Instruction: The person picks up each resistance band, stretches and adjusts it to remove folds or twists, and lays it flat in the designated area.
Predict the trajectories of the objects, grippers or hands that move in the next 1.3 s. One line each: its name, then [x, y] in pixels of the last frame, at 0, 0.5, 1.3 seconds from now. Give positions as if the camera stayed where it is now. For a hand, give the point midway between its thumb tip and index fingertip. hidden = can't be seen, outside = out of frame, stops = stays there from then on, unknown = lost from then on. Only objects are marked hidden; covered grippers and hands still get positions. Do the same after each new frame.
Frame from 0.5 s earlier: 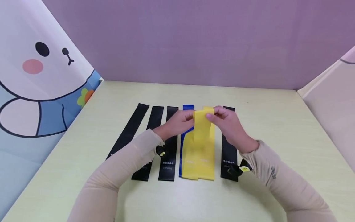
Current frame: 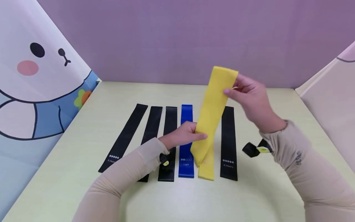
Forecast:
yellow resistance band: [212, 115] [239, 107] [256, 140]
left hand: [206, 135] [213, 145] [256, 172]
right hand: [222, 84] [258, 72] [255, 107]

